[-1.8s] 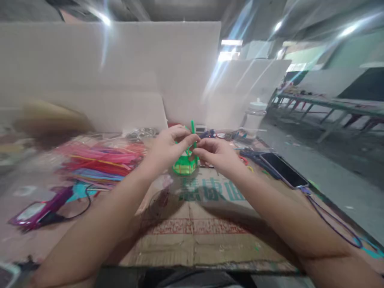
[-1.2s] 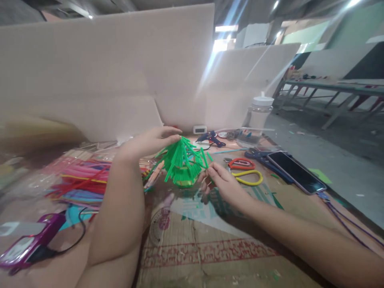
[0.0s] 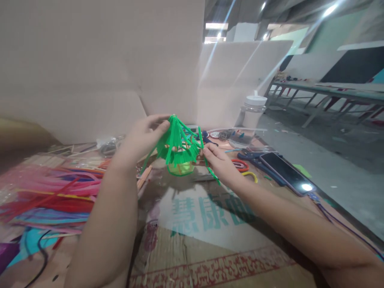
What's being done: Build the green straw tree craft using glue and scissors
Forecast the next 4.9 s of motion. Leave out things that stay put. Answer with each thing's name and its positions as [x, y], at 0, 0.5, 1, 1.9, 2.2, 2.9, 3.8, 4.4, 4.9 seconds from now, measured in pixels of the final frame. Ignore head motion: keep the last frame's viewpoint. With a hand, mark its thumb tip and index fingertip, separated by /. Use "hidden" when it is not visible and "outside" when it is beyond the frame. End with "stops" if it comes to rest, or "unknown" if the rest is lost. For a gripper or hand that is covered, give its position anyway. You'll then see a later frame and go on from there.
green straw tree craft: [179, 147] [188, 152] [189, 155] [188, 157] stops
short green straw piece: [202, 142] [213, 142] [195, 154] [194, 155] [194, 155] [196, 157] [195, 165] [195, 162] [196, 165]
left hand: [173, 122]/[173, 118] [185, 131]/[187, 125] [193, 133]/[192, 130] [191, 138]/[191, 134] [189, 140]/[192, 135] [191, 143]/[192, 134] [191, 141]/[193, 135] [190, 132]/[192, 133] [191, 125]/[189, 136]
right hand: [201, 148]/[204, 156] [214, 149]/[216, 158] [199, 163]/[200, 173] [197, 165]/[198, 173] [195, 166]/[198, 174] [196, 164]/[199, 167] [194, 166]/[197, 170] [205, 159]/[200, 159] [199, 149]/[200, 153]

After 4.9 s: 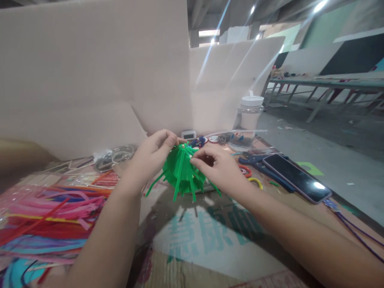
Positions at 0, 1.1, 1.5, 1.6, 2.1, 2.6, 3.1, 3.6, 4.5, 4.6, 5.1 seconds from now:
left hand: [181, 135]/[180, 146] [185, 155]/[186, 151] [184, 156]/[186, 150] [184, 153]/[185, 149] [178, 137]/[184, 134] [171, 151]/[168, 141] [183, 161]/[181, 142] [183, 160]/[185, 144] [172, 150]/[174, 151] [173, 152]/[173, 152] [178, 162]/[177, 160]
right hand: [193, 159]/[194, 164] [193, 163]/[191, 168] [193, 163]/[192, 169] [196, 160]/[197, 168] [207, 149]/[202, 145] [202, 158]/[198, 155] [199, 162]/[195, 161] [197, 162]/[195, 164] [201, 159]/[198, 157] [201, 159]/[197, 157] [201, 159]/[199, 161]

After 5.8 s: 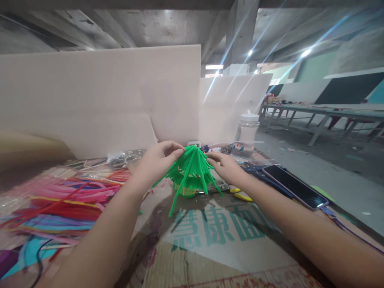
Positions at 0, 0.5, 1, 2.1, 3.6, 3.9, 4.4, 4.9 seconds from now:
left hand: [185, 151]/[185, 153] [178, 149]/[179, 148] [172, 146]/[175, 146] [174, 141]/[174, 150] [182, 147]/[177, 156] [191, 154]/[188, 146] [203, 170]/[193, 137] [185, 148]/[187, 151]
right hand: [206, 159]/[201, 159] [197, 171]/[199, 173] [197, 171]/[199, 174] [203, 161]/[204, 165] [210, 154]/[210, 156] [223, 166]/[223, 168] [225, 164]/[227, 168] [200, 158]/[198, 158]

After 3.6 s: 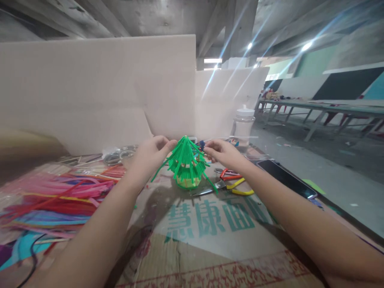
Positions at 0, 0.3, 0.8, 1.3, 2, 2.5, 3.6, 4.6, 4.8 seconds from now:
left hand: [175, 142]/[171, 151] [184, 149]/[182, 141] [197, 164]/[187, 132] [177, 142]/[180, 146] [183, 150]/[183, 141] [189, 156]/[188, 154] [158, 136]/[160, 132] [187, 161]/[189, 138] [186, 165]/[189, 138]
right hand: [203, 149]/[204, 151] [218, 161]/[217, 163] [219, 159]/[222, 163] [193, 153]/[192, 152] [200, 152]/[203, 154] [196, 157]/[192, 157] [213, 151]/[215, 156] [194, 164]/[191, 163] [194, 163]/[191, 162]

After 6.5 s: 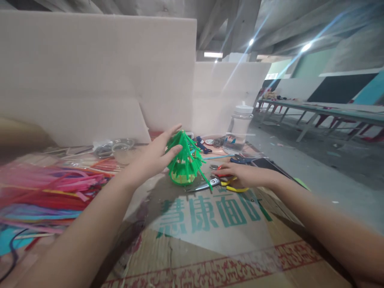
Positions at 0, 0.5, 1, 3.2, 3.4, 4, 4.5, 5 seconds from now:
scissors with red and yellow handles: [220, 182] [251, 189] [236, 176] [235, 177] [232, 176] [228, 184] [206, 196] [207, 197]
left hand: [182, 148]/[181, 127] [179, 147]/[180, 131] [182, 149]/[185, 133] [187, 153]/[194, 137] [187, 151]/[193, 135] [182, 148]/[183, 131] [188, 159]/[183, 128] [188, 160]/[186, 129]
right hand: [229, 184]/[212, 178] [257, 194]/[240, 188] [236, 187]/[228, 180] [233, 187]/[231, 188] [229, 181]/[231, 185] [225, 197]/[230, 191] [216, 200]/[201, 190] [193, 149]/[192, 152]

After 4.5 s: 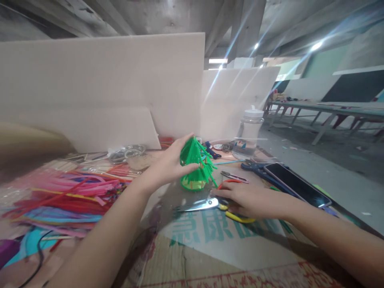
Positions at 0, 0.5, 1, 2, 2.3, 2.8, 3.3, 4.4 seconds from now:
left hand: [199, 165]/[194, 135] [199, 166]/[197, 136] [199, 167]/[199, 137] [196, 163]/[197, 140] [197, 164]/[198, 140] [194, 164]/[200, 149] [198, 165]/[199, 150] [199, 166]/[197, 151]
right hand: [229, 208]/[213, 197] [204, 155]/[203, 158] [202, 158]/[201, 160] [199, 162]/[199, 165] [201, 162]/[199, 165] [203, 159]/[200, 164] [203, 159]/[199, 161] [229, 156]/[228, 153]

